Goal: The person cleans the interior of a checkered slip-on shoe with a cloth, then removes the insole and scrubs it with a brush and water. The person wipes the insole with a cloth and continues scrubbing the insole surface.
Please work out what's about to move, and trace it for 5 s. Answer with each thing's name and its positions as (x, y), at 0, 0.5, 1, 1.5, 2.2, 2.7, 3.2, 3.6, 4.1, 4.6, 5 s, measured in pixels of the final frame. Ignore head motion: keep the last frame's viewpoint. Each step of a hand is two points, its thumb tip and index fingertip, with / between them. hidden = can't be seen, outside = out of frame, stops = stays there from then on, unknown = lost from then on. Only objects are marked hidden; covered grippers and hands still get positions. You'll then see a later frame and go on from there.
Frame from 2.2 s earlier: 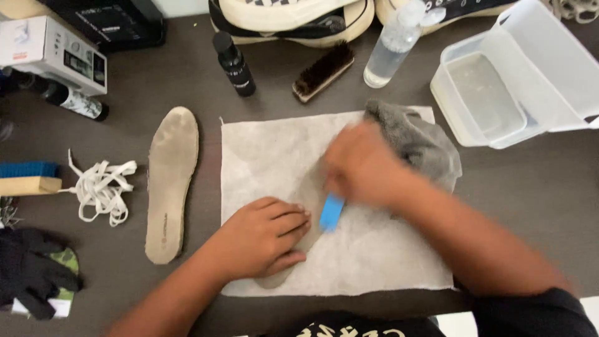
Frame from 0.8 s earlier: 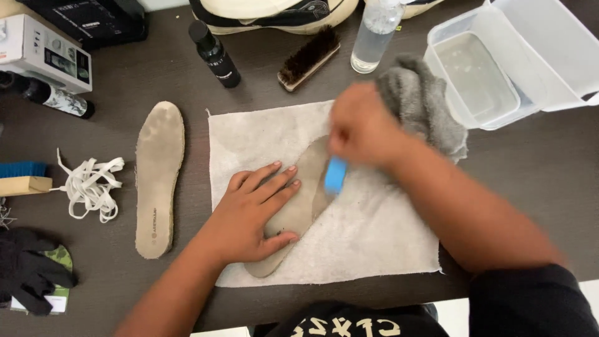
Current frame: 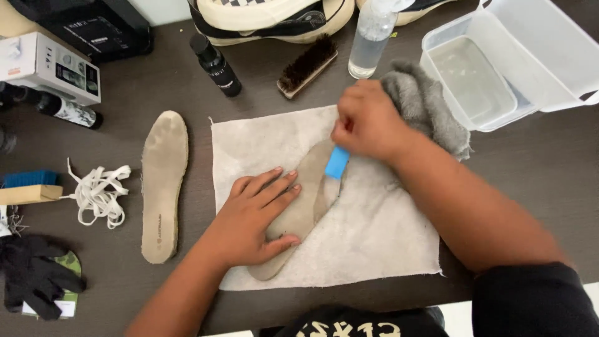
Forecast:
blue and red scrub brush: (340, 155) (338, 161) (343, 178) (339, 196) (344, 154) (340, 166) (341, 182) (342, 167) (341, 159) (337, 165) (330, 176)
right hand: (334, 124)/(350, 124) (332, 129)/(349, 129) (329, 150)/(343, 152) (324, 166)/(337, 166) (339, 119)/(358, 124) (336, 133)/(351, 136) (327, 157)/(343, 156) (333, 136)/(350, 137) (337, 126)/(356, 129) (335, 134)/(351, 134) (327, 144)/(339, 147)

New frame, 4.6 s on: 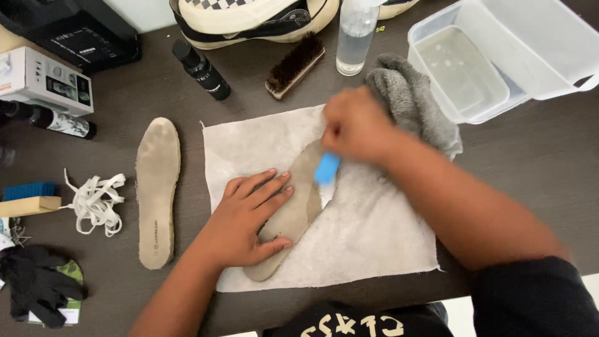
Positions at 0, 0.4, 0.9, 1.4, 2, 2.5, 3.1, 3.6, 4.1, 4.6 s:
blue and red scrub brush: (329, 162) (323, 174) (331, 173) (335, 161) (337, 180) (338, 163) (332, 184) (340, 147) (335, 139) (323, 156)
left hand: (295, 244)/(294, 189) (293, 242)/(295, 189) (294, 244)/(294, 189) (293, 243)/(294, 189) (292, 243)/(295, 189) (295, 243)/(296, 190) (295, 244)/(295, 190) (294, 244)/(294, 190) (291, 240)/(292, 190) (276, 229)/(285, 204)
right hand: (326, 131)/(342, 130) (319, 141)/(330, 144) (327, 139)/(341, 142) (333, 130)/(348, 131) (330, 150)/(343, 151) (336, 130)/(349, 132) (323, 157)/(336, 155) (341, 116)/(352, 123) (331, 102)/(345, 115) (315, 129)/(340, 130)

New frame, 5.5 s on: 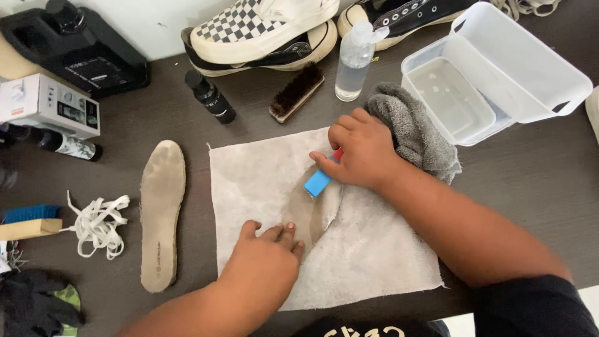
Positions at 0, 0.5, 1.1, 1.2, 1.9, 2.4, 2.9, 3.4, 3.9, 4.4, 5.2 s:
beige insole: (300, 222) (301, 220) (302, 219) (302, 219) (302, 218) (301, 217) (304, 216) (302, 221) (300, 237) (301, 232) (301, 231)
blue and red scrub brush: (323, 176) (321, 177) (326, 171) (325, 170) (326, 172) (324, 175) (326, 171) (318, 196) (317, 210) (321, 188) (323, 173)
left hand: (279, 272)/(298, 242) (287, 268)/(302, 237) (287, 269)/(303, 235) (285, 271)/(302, 237) (293, 269)/(302, 237) (289, 271)/(302, 236) (288, 272)/(308, 237) (271, 278)/(308, 235) (268, 244)/(284, 239) (261, 246)/(290, 213) (261, 246)/(290, 212)
right hand: (312, 153)/(339, 148) (303, 162)/(333, 151) (326, 140)/(341, 146) (327, 137)/(342, 144) (327, 140)/(341, 146) (326, 144)/(335, 150) (329, 142)/(338, 147) (312, 168)/(319, 178) (313, 181)/(319, 181) (321, 162)/(326, 167) (326, 143)/(336, 147)

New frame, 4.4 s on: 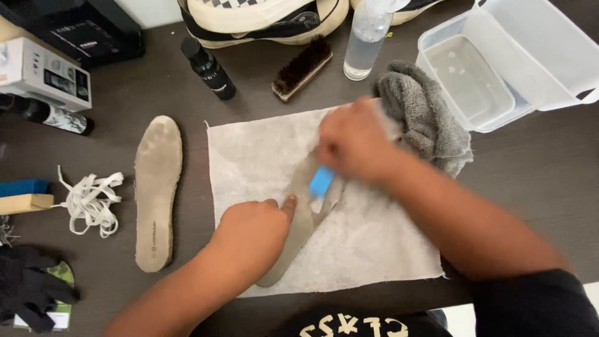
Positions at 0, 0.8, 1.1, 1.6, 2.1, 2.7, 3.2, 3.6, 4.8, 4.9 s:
blue and red scrub brush: (325, 174) (328, 159) (326, 166) (328, 159) (331, 178) (343, 164) (343, 175) (346, 170) (329, 182) (327, 188)
left hand: (261, 231)/(292, 198) (261, 231)/(291, 197) (268, 229)/(292, 197) (269, 226)/(284, 208) (268, 227)/(285, 205) (277, 228)/(286, 209) (280, 227)/(288, 206) (281, 226)/(289, 205) (278, 229)/(285, 206) (277, 225)/(294, 197)
right hand: (326, 146)/(331, 152) (332, 126)/(342, 131) (329, 138)/(335, 142) (326, 131)/(342, 132) (324, 154)/(337, 157) (339, 134)/(356, 137) (332, 152)/(348, 154) (340, 139)/(355, 139) (324, 154)/(335, 157) (325, 163)/(330, 166)

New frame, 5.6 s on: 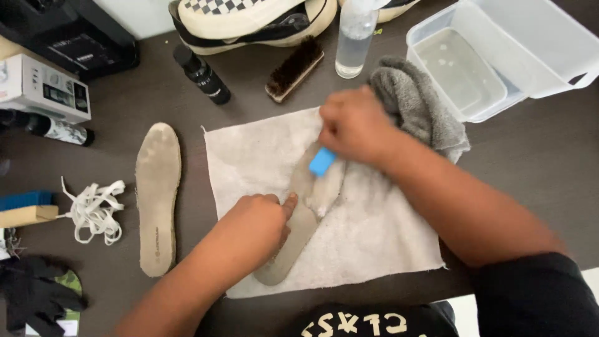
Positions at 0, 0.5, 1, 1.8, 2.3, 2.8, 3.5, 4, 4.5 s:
beige insole: (302, 214) (300, 217) (298, 217) (301, 212) (301, 211) (299, 212) (297, 211) (299, 217) (290, 232)
blue and red scrub brush: (325, 156) (311, 183) (304, 190) (325, 166) (339, 146) (333, 164) (328, 179) (335, 115) (319, 138)
left hand: (284, 226)/(283, 209) (282, 226)/(281, 212) (284, 226)/(275, 216) (282, 227)/(282, 210) (282, 227)/(282, 210) (282, 227)/(281, 213) (281, 229)/(284, 209) (279, 236)/(284, 191) (268, 248)/(275, 239)
right hand: (323, 132)/(336, 130) (308, 158)/(315, 158) (301, 164)/(307, 162) (323, 137)/(333, 137) (342, 118)/(354, 117) (334, 136)/(344, 136) (323, 153)/(334, 153) (347, 113)/(345, 109) (329, 152)/(331, 143)

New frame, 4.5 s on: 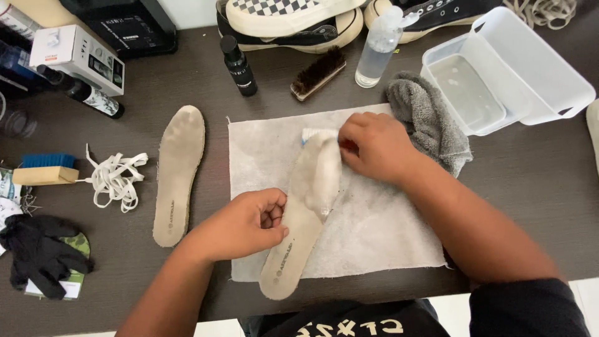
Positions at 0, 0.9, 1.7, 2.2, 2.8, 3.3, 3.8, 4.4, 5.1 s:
beige insole: (303, 215) (318, 226) (313, 227) (313, 226) (308, 230) (311, 228) (310, 227) (310, 218) (313, 225)
grey fluffy cloth: (429, 122) (420, 125) (335, 158) (347, 182) (358, 240) (348, 182) (366, 219) (401, 168) (435, 147)
left hand: (282, 226)/(288, 221) (311, 219)/(313, 229) (296, 155)/(294, 153) (288, 151)/(292, 159) (287, 152)/(292, 158) (285, 152)/(290, 158) (287, 149)/(292, 156) (289, 142)/(298, 148) (299, 178)/(304, 182)
right hand: (343, 150)/(346, 141) (481, 128)/(478, 76) (348, 157)/(338, 113) (323, 191)/(306, 160) (344, 255)/(319, 239) (322, 179)/(307, 164) (355, 239)/(342, 230) (382, 143)/(382, 110) (354, 148)/(362, 137)

